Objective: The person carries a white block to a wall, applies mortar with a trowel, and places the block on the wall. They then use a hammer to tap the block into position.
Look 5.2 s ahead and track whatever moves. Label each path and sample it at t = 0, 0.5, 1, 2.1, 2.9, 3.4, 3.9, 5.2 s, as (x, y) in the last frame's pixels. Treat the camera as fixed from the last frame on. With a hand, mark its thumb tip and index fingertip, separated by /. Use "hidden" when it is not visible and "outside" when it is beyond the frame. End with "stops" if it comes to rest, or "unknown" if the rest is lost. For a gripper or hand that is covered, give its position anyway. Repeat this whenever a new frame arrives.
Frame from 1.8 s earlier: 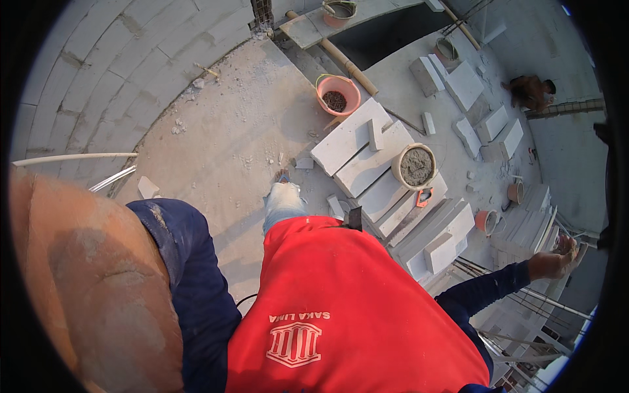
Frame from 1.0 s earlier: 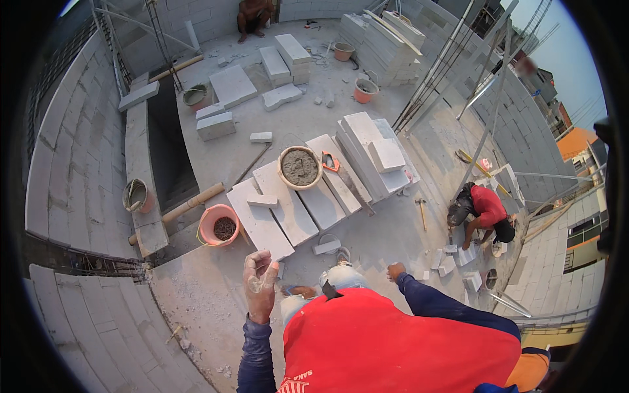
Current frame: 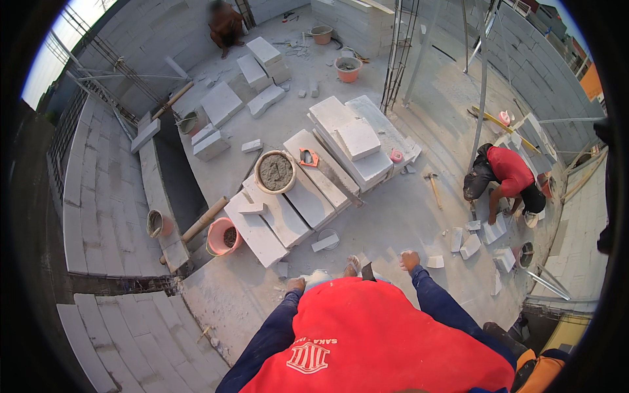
left hand: (302, 278)/(300, 281) (329, 245)/(326, 246) (352, 220)/(347, 222) (393, 169)/(393, 175) (360, 144)/(346, 151) (361, 144)/(352, 155) (364, 135)/(363, 141) (299, 58)/(299, 64)
right hand: (402, 254)/(399, 256) (407, 294)/(405, 294) (400, 283)/(402, 287) (467, 232)/(464, 234) (456, 143)/(456, 147) (400, 79)/(402, 82) (383, 69)/(385, 71) (369, 56)/(372, 60)

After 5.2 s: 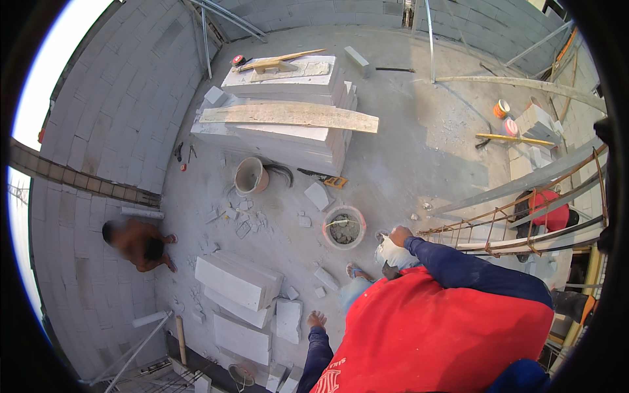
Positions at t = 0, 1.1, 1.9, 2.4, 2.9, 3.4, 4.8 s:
white concrete block: (357, 61) (357, 61) (357, 61) (357, 61) (357, 61) (357, 61) (387, 61)
left hand: (312, 310)/(314, 309) (313, 94)/(304, 102) (317, 89)/(309, 98) (313, 95)/(308, 105) (316, 98)/(310, 106) (319, 109)/(311, 121) (389, 97)/(403, 105)
right hand: (393, 238)/(396, 236) (433, 107)/(434, 111) (377, 58)/(378, 60) (378, 54)/(379, 56) (372, 58)/(373, 59) (364, 62)/(369, 58) (391, 47)/(394, 56)

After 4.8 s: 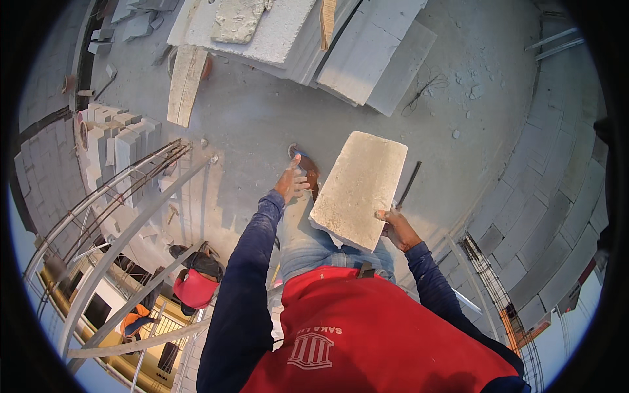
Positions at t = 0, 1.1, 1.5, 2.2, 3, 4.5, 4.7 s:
white concrete block: (359, 190) (126, 155) (123, 128) (86, 110) (70, 138) (40, 125) (35, 126)
left hand: (295, 158)/(298, 174) (140, 187)/(121, 186) (131, 147)/(116, 129) (86, 115)/(80, 110) (71, 143)/(69, 151) (42, 131)/(40, 135) (36, 132)/(35, 135)
right hand: (383, 213)/(377, 207) (167, 135)/(172, 135) (166, 99)/(171, 101) (152, 76)/(158, 79) (105, 44)/(108, 45) (61, 70)/(63, 68) (57, 76)/(59, 75)

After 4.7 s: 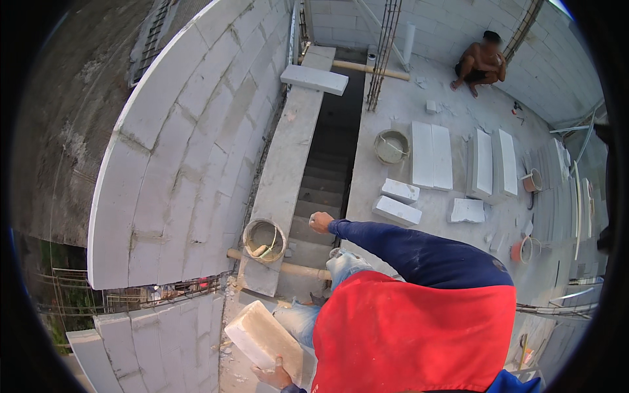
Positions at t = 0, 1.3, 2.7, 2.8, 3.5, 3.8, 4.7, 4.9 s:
white concrete block: (264, 340) (207, 344) (224, 315) (227, 315) (239, 299) (247, 303) (258, 293) (259, 288)
mortar trowel: (260, 250) (260, 250) (261, 249) (265, 253) (277, 248) (274, 239) (266, 252) (265, 256)
left hand: (282, 357)/(260, 361) (214, 358)/(195, 350) (225, 327)/(210, 320) (226, 325)/(214, 319) (222, 302)/(229, 301) (223, 304)/(236, 307) (234, 293)/(244, 295) (234, 288)/(244, 290)
right hand: (313, 224)/(314, 224) (306, 297)/(309, 299) (261, 248)/(271, 249) (266, 250)/(272, 253) (287, 257)/(293, 254) (286, 247)/(290, 245) (277, 266)/(278, 260) (275, 274)/(276, 268)

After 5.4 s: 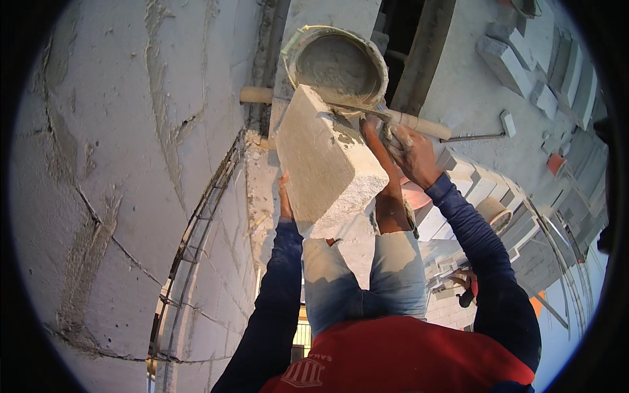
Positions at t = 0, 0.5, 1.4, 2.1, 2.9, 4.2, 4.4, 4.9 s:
white concrete block: (327, 165) (328, 166) (318, 165) (308, 165) (309, 163) (312, 158) (310, 158) (310, 164)
mortar trowel: (366, 113) (342, 81) (369, 134) (347, 83) (362, 117) (368, 128) (383, 153) (333, 69)
left hand: (284, 174)/(299, 167) (281, 176)/(297, 167) (275, 172)/(290, 165) (266, 179)/(284, 174) (267, 173)/(285, 167) (265, 160)/(282, 157) (269, 160)/(285, 157) (265, 164)/(280, 163)
right hand: (392, 149)/(393, 132) (362, 97)/(361, 89) (390, 170)/(393, 155) (371, 112)/(368, 98) (385, 157)/(388, 147) (386, 180)/(391, 166) (395, 200)/(402, 188) (342, 91)/(345, 86)

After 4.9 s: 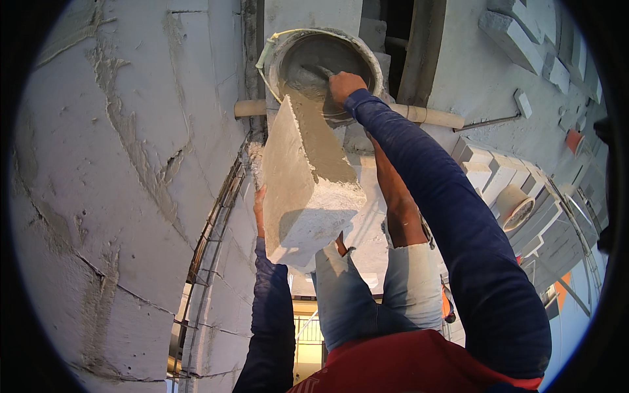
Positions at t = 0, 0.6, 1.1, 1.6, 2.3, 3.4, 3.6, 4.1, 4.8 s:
white concrete block: (310, 180) (299, 181) (300, 179) (302, 176) (308, 181) (323, 181) (328, 197) (252, 305) outside
mortar trowel: (320, 73) (333, 139) (338, 97) (338, 168) (310, 117) (351, 103) stops
left hand: (262, 186)/(277, 182) (275, 195)/(281, 179) (271, 194)/(285, 177) (270, 189)/(287, 179) (272, 192)/(286, 180) (280, 194)/(292, 185) (288, 219)/(299, 202) (264, 327)/(205, 290) outside
right hand: (336, 93)/(338, 88) (366, 186)/(368, 170) (355, 140)/(359, 127) (351, 215)/(357, 201) (354, 139)/(347, 124) (376, 123)/(379, 110) (430, 160)/(432, 151) outside outside

